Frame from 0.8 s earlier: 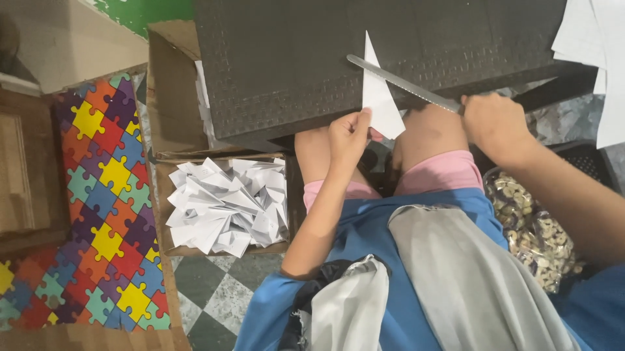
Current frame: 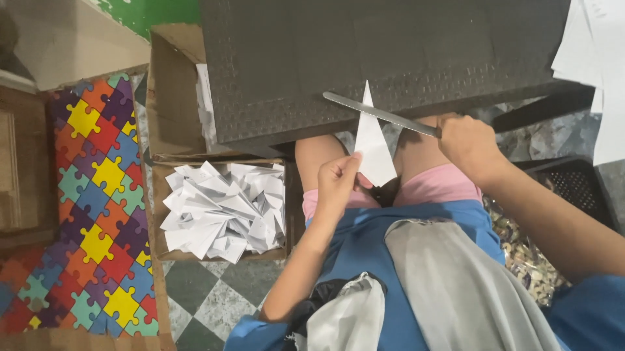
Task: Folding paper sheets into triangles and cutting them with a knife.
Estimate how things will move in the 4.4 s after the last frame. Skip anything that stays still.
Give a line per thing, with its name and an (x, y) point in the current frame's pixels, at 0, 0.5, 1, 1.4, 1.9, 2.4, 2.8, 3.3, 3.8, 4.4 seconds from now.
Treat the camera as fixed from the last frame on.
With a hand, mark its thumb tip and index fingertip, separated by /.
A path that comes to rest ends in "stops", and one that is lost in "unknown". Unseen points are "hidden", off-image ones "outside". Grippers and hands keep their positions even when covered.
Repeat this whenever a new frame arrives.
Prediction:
folded white paper triangle: (372, 144) (368, 154) (372, 111) (371, 115) (371, 114) (366, 110) (367, 114) (374, 116) stops
serrated knife with black handle: (400, 121) (406, 131) (421, 103) (420, 114) (413, 114) (441, 57) (430, 118) (408, 152) (397, 139) (415, 137)
left hand: (359, 158)/(366, 170) (352, 163)/(360, 176) (356, 123)/(358, 151) (354, 125)/(356, 153) (353, 128)/(361, 141) (349, 124)/(357, 139) (352, 127)/(361, 146) (370, 130)/(383, 151) (367, 131)/(380, 152) (367, 132)/(379, 158)
right hand: (452, 133)/(454, 140) (420, 144)/(430, 146) (461, 148)/(447, 119) (448, 148)/(442, 118) (454, 148)/(435, 119) (471, 121)/(455, 77) (453, 158)/(455, 177) (423, 170)/(420, 202) (409, 152)/(406, 178) (438, 187)/(431, 150)

